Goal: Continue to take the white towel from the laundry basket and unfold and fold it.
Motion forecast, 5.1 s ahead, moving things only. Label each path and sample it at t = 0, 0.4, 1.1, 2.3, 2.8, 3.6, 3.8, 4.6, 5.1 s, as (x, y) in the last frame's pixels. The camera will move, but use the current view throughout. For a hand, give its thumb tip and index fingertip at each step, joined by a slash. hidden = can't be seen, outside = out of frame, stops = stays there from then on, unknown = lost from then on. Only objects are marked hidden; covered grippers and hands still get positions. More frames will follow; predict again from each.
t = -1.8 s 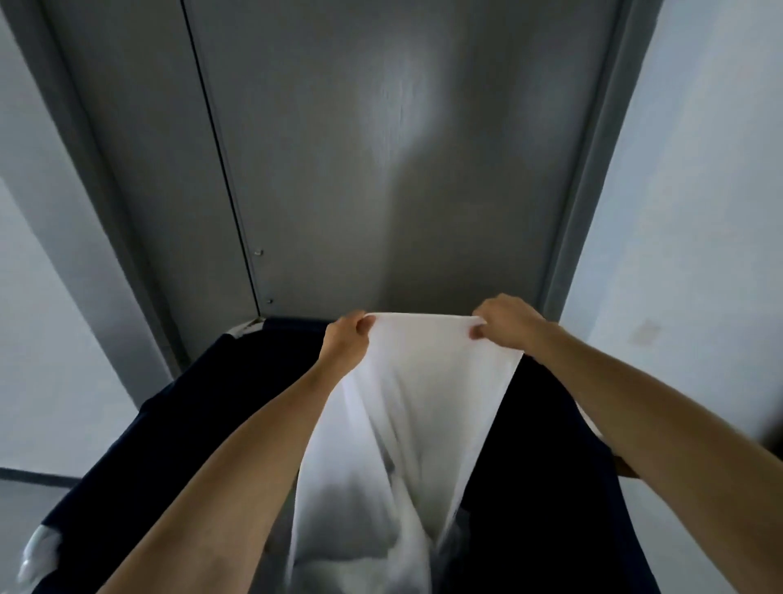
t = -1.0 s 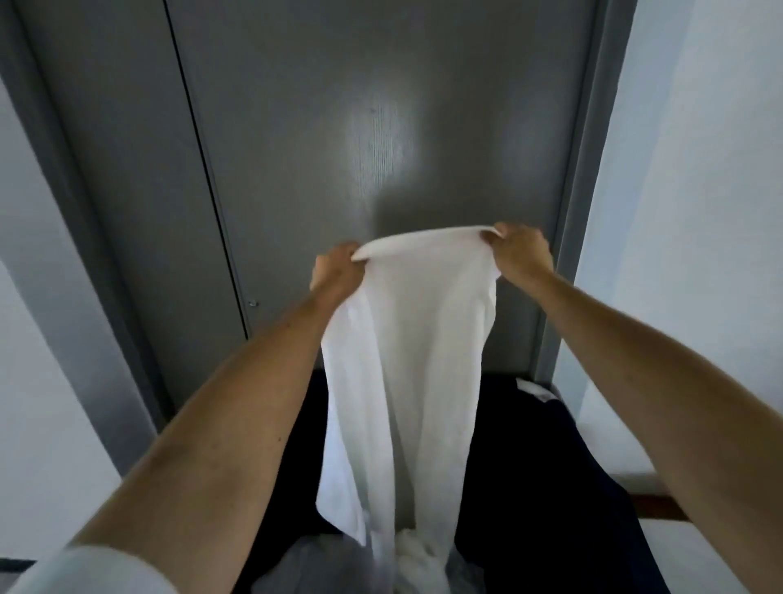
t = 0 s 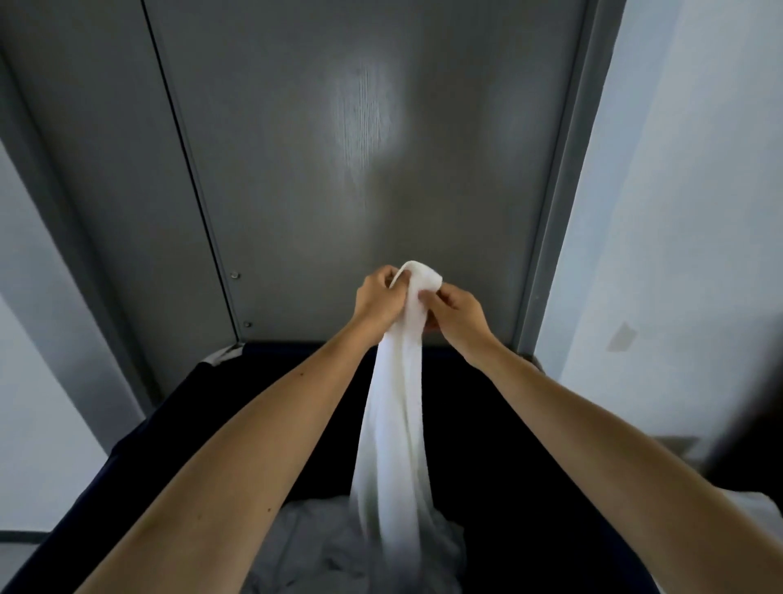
white towel: (395, 423) (414, 424) (410, 462) (419, 464) (401, 477) (406, 454) (407, 494) (403, 487) (402, 497)
left hand: (405, 270)/(407, 284) (424, 275)/(427, 290) (350, 328)/(346, 343) (391, 352)/(400, 369) (381, 384)/(356, 360) (403, 356)/(383, 335) (439, 404)/(439, 395) (415, 424)/(389, 390) (341, 386)/(348, 405)
right hand: (423, 290)/(418, 302) (433, 286)/(435, 309) (440, 370)/(437, 386) (469, 402)/(479, 413) (469, 394)/(461, 403) (452, 362)/(460, 389) (409, 351)/(418, 387) (424, 400)/(440, 422) (416, 465)/(451, 479)

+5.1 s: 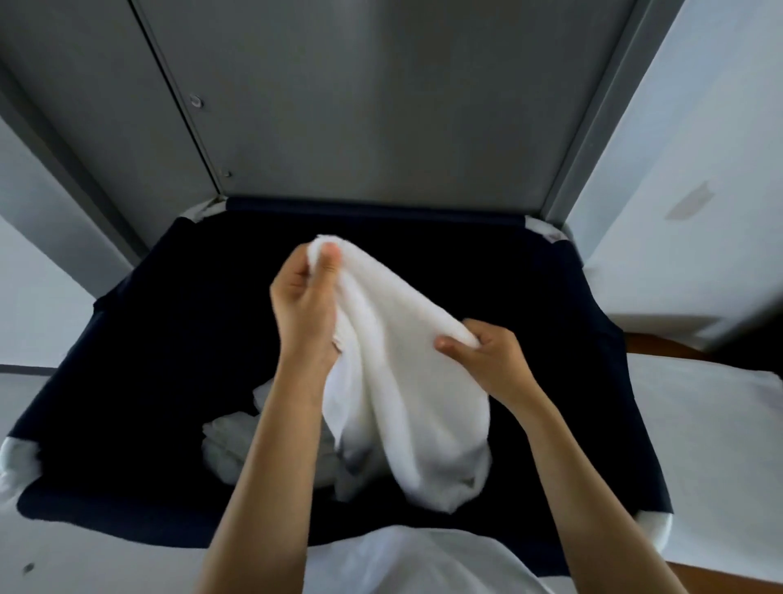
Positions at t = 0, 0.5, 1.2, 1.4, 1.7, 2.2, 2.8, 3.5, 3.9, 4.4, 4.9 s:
white towel: (406, 374) (430, 400) (428, 413) (429, 413) (413, 384) (390, 370) (415, 410) (423, 399) (425, 396) stops
left hand: (332, 242)/(340, 267) (436, 294)/(440, 301) (463, 341)/(460, 310) (461, 335)/(460, 291) (401, 281)/(402, 299) (299, 255)/(304, 280) (414, 306)/(409, 283) (420, 340)/(429, 318) (417, 313)/(438, 313) (421, 306)/(439, 295) (429, 293)/(433, 281)
right hand: (424, 338)/(465, 355) (420, 272)/(441, 287) (438, 304)/(469, 314) (420, 309)/(466, 318) (424, 326)/(437, 286) (443, 354)/(458, 360) (417, 310)/(424, 311) (435, 322)/(432, 310) (434, 314)/(433, 315) (440, 308)/(435, 313) (437, 292)/(430, 299)

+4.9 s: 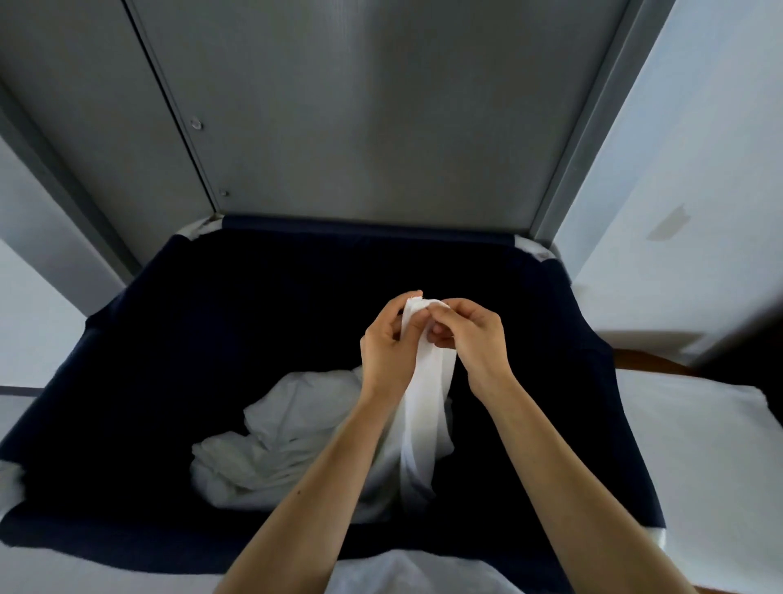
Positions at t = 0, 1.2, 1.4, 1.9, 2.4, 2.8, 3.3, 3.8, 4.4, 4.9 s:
white towel: (422, 404) (407, 272) (412, 281) (406, 302) (394, 292) (386, 294) (400, 332) (438, 341) (449, 326) (398, 283)
left hand: (425, 306)/(428, 294) outside (412, 21)/(428, 2) (402, 88)/(412, 66) (345, 55)/(351, 40) (322, 58)/(325, 40) (148, 92)/(155, 58) (448, 220)/(442, 204) (375, 267)/(376, 275) (328, 26)/(346, 34)
right hand: (433, 305)/(425, 311) (429, 119)/(455, 135) (423, 80)/(426, 68) (423, 160)/(449, 176) (425, 198)/(430, 196) (417, 224)/(447, 230) (481, 222)/(514, 237) (427, 226)/(428, 237) (478, 191)/(518, 196) (461, 234)/(478, 248)

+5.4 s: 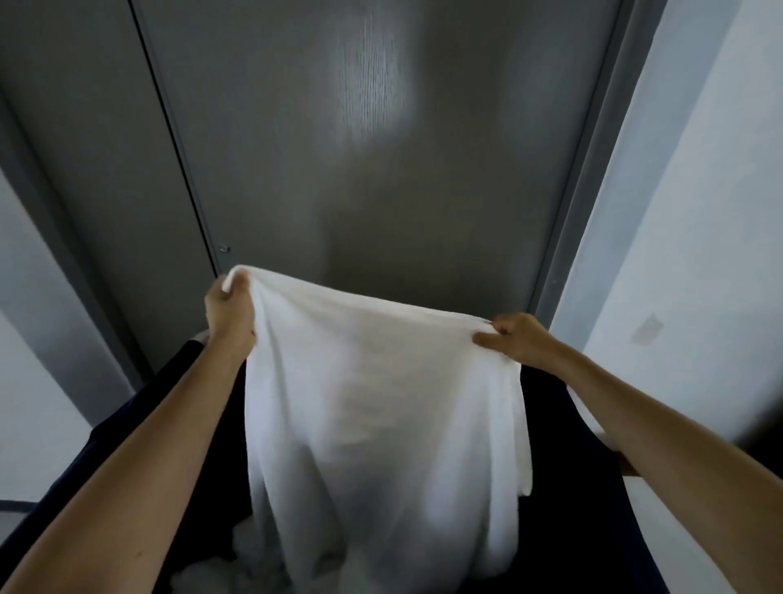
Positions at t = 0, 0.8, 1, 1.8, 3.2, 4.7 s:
white towel: (385, 423) (416, 426) (408, 403) (368, 412) (391, 437) (398, 466)
left hand: (242, 275)/(253, 278) (402, 283)/(405, 283) (379, 255)/(381, 254) (309, 283)/(301, 284) (252, 236)/(275, 244) (379, 354)/(367, 347)
right hand: (471, 337)/(500, 347) (424, 324)/(441, 331) (433, 327)/(453, 332) (503, 363)/(514, 376) (450, 408)/(463, 421) (431, 389)/(429, 401)

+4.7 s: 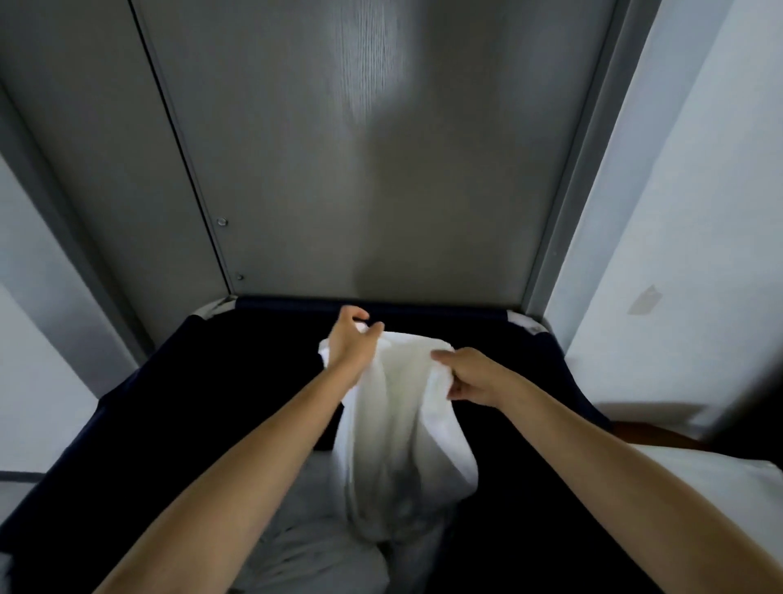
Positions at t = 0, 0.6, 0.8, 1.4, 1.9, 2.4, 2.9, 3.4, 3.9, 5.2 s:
white towel: (398, 429) (423, 444) (418, 459) (402, 450) (403, 353) (387, 390) (378, 395) (376, 312) (382, 318) outside
left hand: (379, 322)/(367, 316) (413, 380)/(414, 376) (421, 380)/(421, 382) (390, 362)/(390, 353) (355, 204)/(356, 200) (313, 269)/(319, 263) (267, 279)/(278, 268) (233, 190)/(240, 179) (264, 176)/(258, 162) outside
right hand: (430, 355)/(428, 367) (424, 365)/(410, 371) (416, 371)/(412, 373) (396, 374)/(396, 352) (442, 319)/(441, 315) (490, 355)/(492, 344) (480, 292)/(490, 286) (486, 204)/(498, 199) (511, 167)/(516, 160) unknown

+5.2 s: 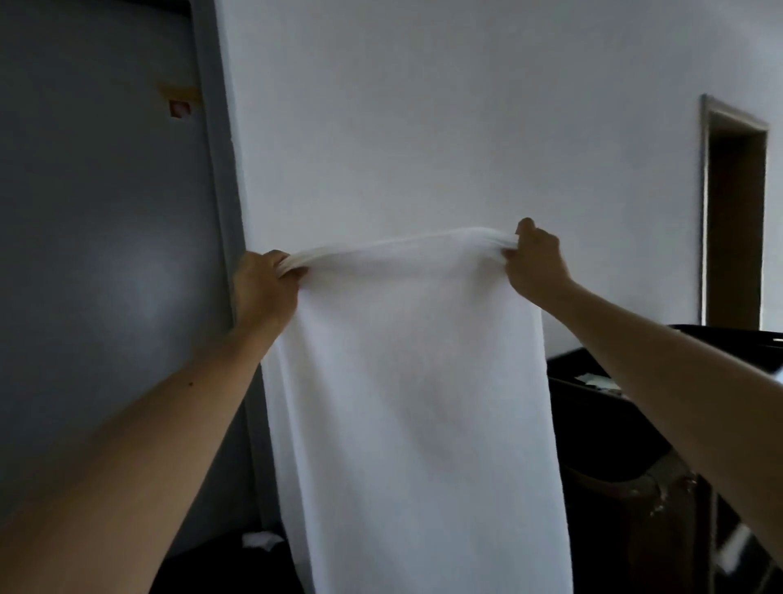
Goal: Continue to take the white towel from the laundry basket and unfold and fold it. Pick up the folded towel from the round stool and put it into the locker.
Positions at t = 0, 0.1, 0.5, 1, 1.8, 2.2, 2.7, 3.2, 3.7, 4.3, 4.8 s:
white towel: (418, 416) (433, 415) (425, 392) (452, 376) (573, 488) outside outside outside outside outside outside
left hand: (300, 269)/(300, 270) (313, 277)/(312, 279) (338, 296)/(332, 302) (336, 315)/(331, 320) (380, 418)/(375, 428) (438, 504)/(429, 513) outside outside outside outside outside
right hand: (514, 248)/(521, 237) (518, 255)/(524, 243) (493, 280)/(501, 274) (468, 297)/(470, 291) (555, 373)/(553, 366) (619, 414)/(613, 406) (665, 521)/(664, 517) (553, 537)/(558, 537) (501, 547)/(506, 543) (489, 546)/(489, 543) (439, 554)/(437, 560)

